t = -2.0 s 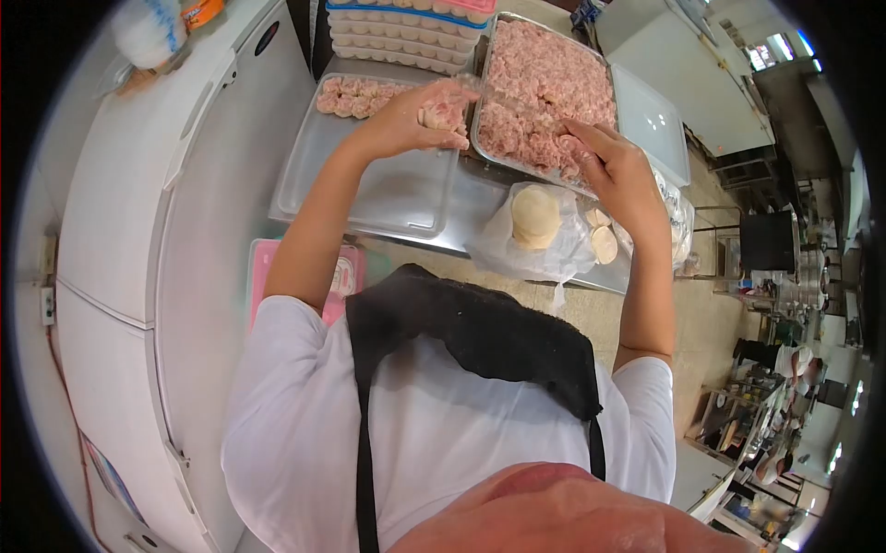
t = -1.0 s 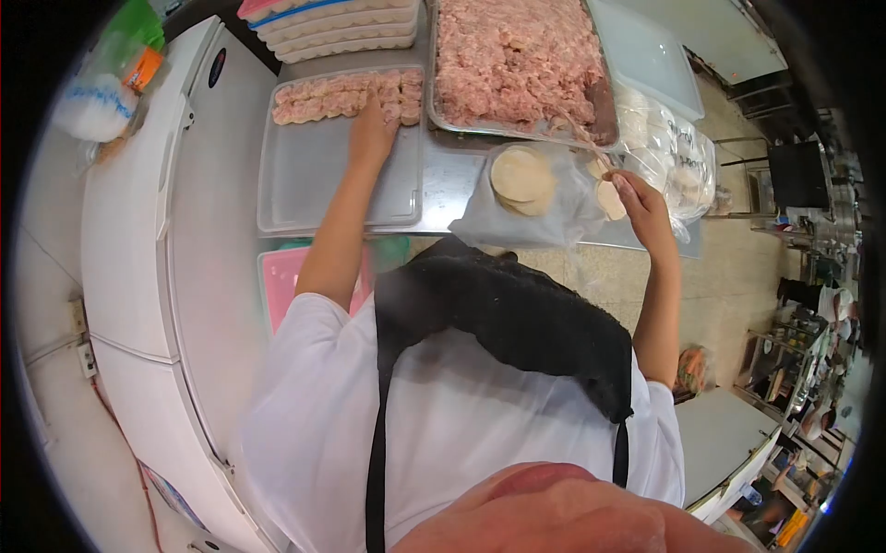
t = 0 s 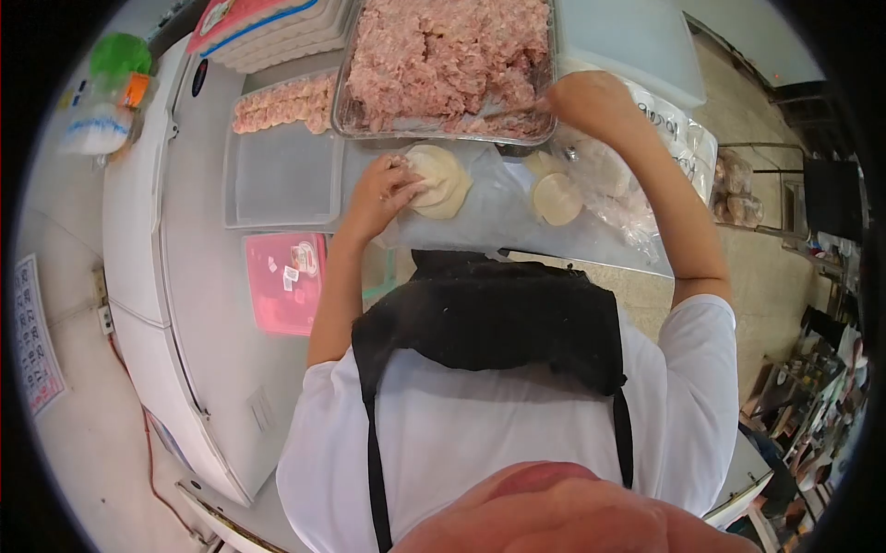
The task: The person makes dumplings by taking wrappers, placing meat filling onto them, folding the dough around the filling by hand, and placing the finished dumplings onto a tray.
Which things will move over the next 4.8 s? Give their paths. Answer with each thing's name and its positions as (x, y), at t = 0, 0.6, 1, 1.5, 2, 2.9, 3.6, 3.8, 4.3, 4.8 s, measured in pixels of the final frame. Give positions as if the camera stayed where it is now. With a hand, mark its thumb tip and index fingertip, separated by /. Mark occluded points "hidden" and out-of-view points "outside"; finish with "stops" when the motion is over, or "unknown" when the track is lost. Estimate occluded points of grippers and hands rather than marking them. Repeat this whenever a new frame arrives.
metal filling spatula: (518, 111) (446, 74) (393, 91) (445, 44) (462, 110) (416, 104) (365, 136) (460, 152) (526, 98) (530, 91)
dumpling (round wrapper with meat): (429, 174) (385, 100) (371, 88) (369, 55) (408, 110) (367, 113) (252, 152) (277, 143) (298, 129) (298, 129)
left hand: (420, 191)/(418, 176) (352, 91)/(377, 79) (300, 62)/(365, 50) (338, 51)/(368, 26) (422, 125)/(427, 91) (379, 127)/(374, 96) (260, 168)/(257, 144) (283, 154)/(274, 132) (308, 137)/(290, 109) (425, 189)/(423, 176)
right hand: (561, 105)/(572, 106) (465, 94)/(466, 102) (451, 126)/(448, 107) (498, 78)/(492, 64) (505, 123)/(495, 106) (471, 112)/(465, 95) (400, 163)/(408, 141) (479, 183)/(487, 169) (567, 102)/(585, 111) (558, 102)/(571, 101)

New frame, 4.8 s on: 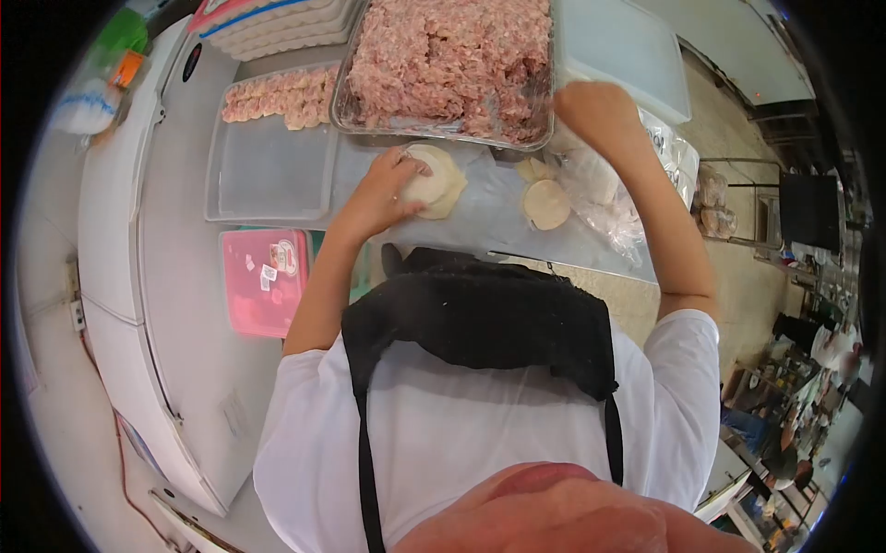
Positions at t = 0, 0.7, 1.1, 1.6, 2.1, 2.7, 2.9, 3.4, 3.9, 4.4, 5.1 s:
metal filling spatula: (533, 100) (469, 117) (413, 88) (433, 91) (400, 83) (472, 100) (454, 95) (430, 107) (292, 129) (458, 128) (510, 101)
dumpling (round wrapper with meat): (424, 174) (357, 112) (386, 80) (295, 78) (315, 95) (408, 103) (402, 89) (382, 96) (266, 125) (250, 139) (278, 119)
left hand: (423, 188)/(422, 174) (333, 106)/(340, 95) (319, 63)/(372, 58) (244, 70)/(288, 58) (331, 111)/(323, 59) (426, 121)/(419, 88) (432, 101)/(420, 92) (403, 125)/(407, 80) (280, 149)/(284, 101) (261, 149)/(252, 123) (288, 120)/(270, 95)
right hand: (559, 111)/(571, 111) (489, 120)/(498, 126) (455, 114)/(452, 95) (452, 93)/(462, 88) (444, 93)/(446, 90) (519, 107)/(504, 90) (503, 104)/(493, 86) (489, 123)/(474, 108) (341, 141)/(336, 114) (482, 171)/(489, 156) (542, 112)/(548, 109)

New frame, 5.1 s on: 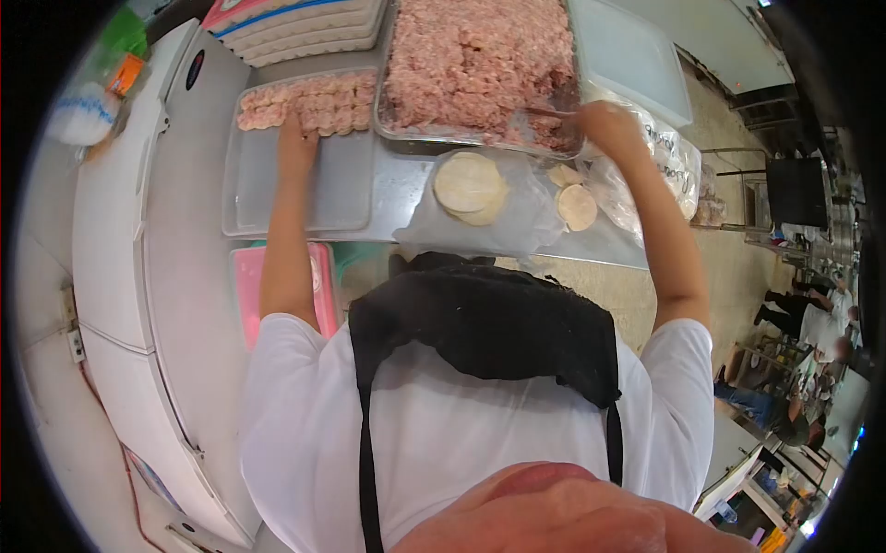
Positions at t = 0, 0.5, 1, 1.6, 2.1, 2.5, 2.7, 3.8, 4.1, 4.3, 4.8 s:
metal filling spatula: (550, 112) (557, 141) (564, 120) (510, 137) (526, 142) (548, 87) (500, 67) (546, 81) (547, 81) (523, 99) (542, 97)
dumpling (round wrapper with meat): (467, 181) (471, 182) (466, 182) (412, 159) (470, 179) (439, 85) (486, 63) (502, 74) (456, 91) (460, 92) (486, 98)
left hand: (317, 127)/(297, 100) (480, 203)/(480, 179) (464, 168)/(461, 166) (407, 154)/(418, 144) (473, 159)/(480, 160) (426, 67)/(447, 64) (422, 35)/(472, 44) (521, 92)/(520, 45) (496, 94)/(473, 85) (496, 110)/(472, 93) (508, 112)/(493, 92)
right hand: (580, 123)/(584, 120) (584, 143)/(587, 145) (602, 115)/(608, 120) (526, 142)/(541, 146) (552, 145)/(568, 151) (573, 106)/(568, 108) (539, 104)/(534, 89) (601, 111)/(587, 101) (586, 106)/(574, 86) (566, 116)/(555, 102) (592, 119)/(578, 102)

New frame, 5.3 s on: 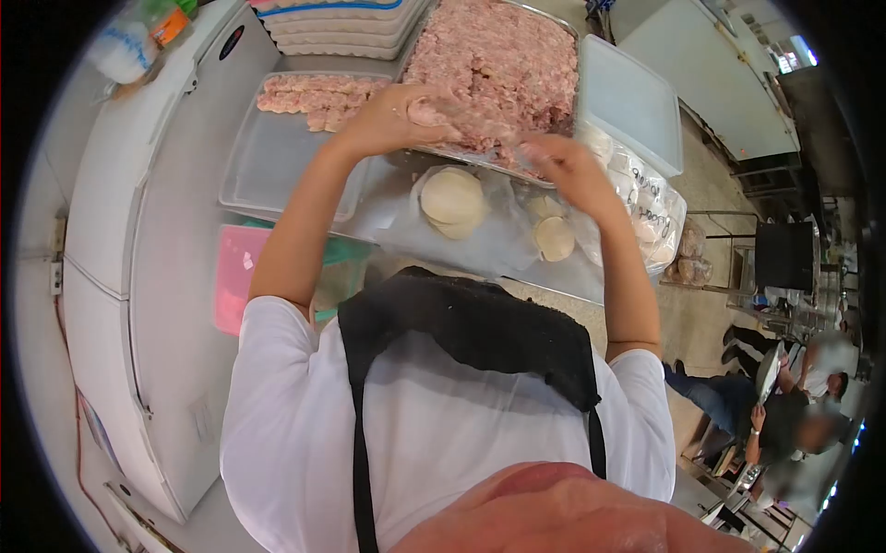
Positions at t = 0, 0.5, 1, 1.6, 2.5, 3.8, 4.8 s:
metal filling spatula: (487, 133) (342, 103) (445, 149) (473, 155) (533, 169) (490, 117) (540, 120)
dumpling (round wrapper with meat): (429, 112) (297, 117) (266, 141) (303, 114) stops
dumpling (round wrapper with meat): hidden hidden hidden (434, 195) (459, 196) (425, 102) (483, 101)
left hand: (449, 137)/(453, 101) (311, 142)/(315, 111) (270, 155)/(270, 133) (306, 121)/(297, 88) (454, 200)/(449, 195) (394, 72)/(427, 74) (506, 113)/(497, 69)
right hand: (529, 154)/(523, 139) (382, 129)/(383, 107) (454, 178)/(460, 170) (489, 185)/(493, 185) (559, 164)/(564, 164) (503, 136)/(503, 153) (578, 144)/(559, 148)

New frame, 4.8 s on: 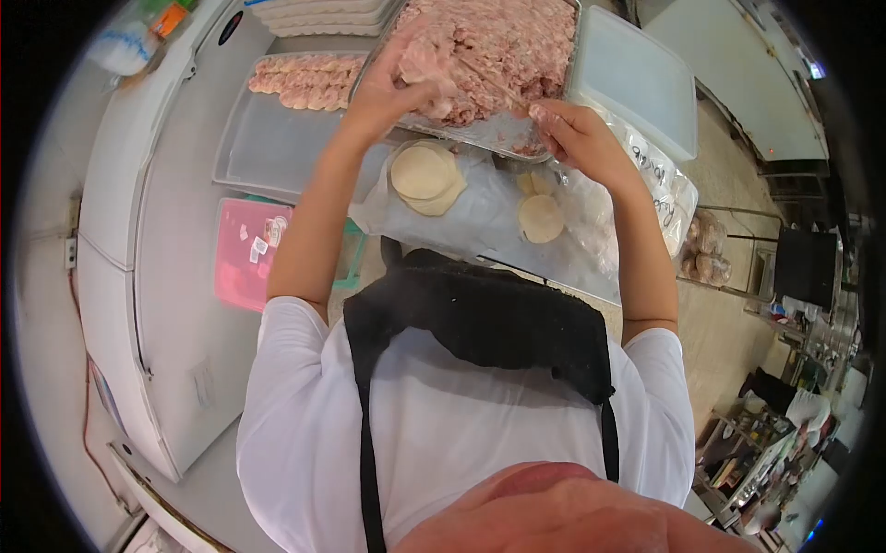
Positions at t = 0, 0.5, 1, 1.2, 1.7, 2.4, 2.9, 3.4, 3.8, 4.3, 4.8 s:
metal filling spatula: (496, 84) (466, 81) (475, 97) (466, 94) (395, 105) (290, 102) (260, 116) (434, 143) (458, 142) (556, 91) (556, 92)
dumpling (round wrapper with meat): (425, 69) (405, 85) (416, 95) (413, 93) (351, 101) (277, 108) (255, 105) (260, 105) (275, 96) stops
left hand: (444, 79)/(439, 34) (433, 101)/(426, 82) (437, 117)/(441, 77) (434, 114)/(432, 88) (371, 130)/(371, 78) (277, 134)/(285, 96) (262, 126)/(267, 95) (261, 114)/(254, 97) (275, 105)/(263, 80) (331, 111)/(333, 79) (432, 176)/(430, 164)
right hand: (539, 109)/(522, 115) (513, 111)/(499, 87) (528, 124)/(518, 111) (523, 117)/(522, 98) (456, 125)/(448, 109) (325, 112)/(333, 96) (286, 133)/(295, 119) (441, 182)/(441, 176) (467, 180)/(465, 174) (582, 91)/(590, 97) (581, 92)/(585, 94)

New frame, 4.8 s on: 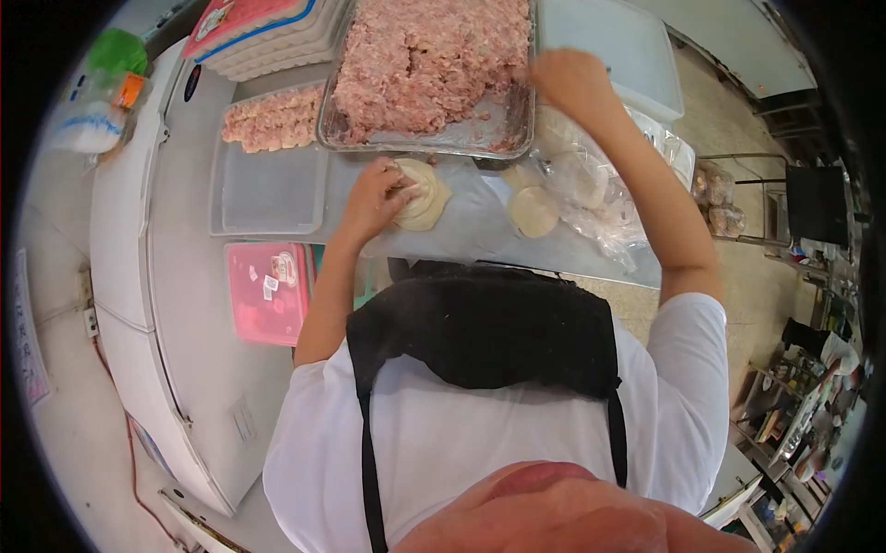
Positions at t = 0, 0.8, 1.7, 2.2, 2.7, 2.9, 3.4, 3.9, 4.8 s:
metal filling spatula: (518, 80) (471, 140) (431, 121) (437, 105) (477, 96) (477, 92) (454, 118) (476, 98) (326, 125)
dumpling (round wrapper with meat): (411, 187) (338, 146) (330, 124) (391, 104) (382, 83) (410, 77) (404, 119) (386, 100) (313, 123)
left hand: (411, 194)/(407, 182) (311, 138)/(317, 124) (303, 120)/(315, 107) (328, 77)/(379, 54) (341, 58)/(377, 45) (423, 96)/(405, 49) (418, 134)/(417, 109) (411, 119)/(383, 81) (316, 150)/(308, 104)
right hand: (544, 74)/(549, 75) (509, 135)/(519, 136) (453, 128)/(462, 137) (472, 125)/(464, 105) (506, 102)/(500, 88) (517, 110)/(506, 126) (490, 122)/(478, 108) (524, 107)/(518, 99) (389, 126)/(379, 105)

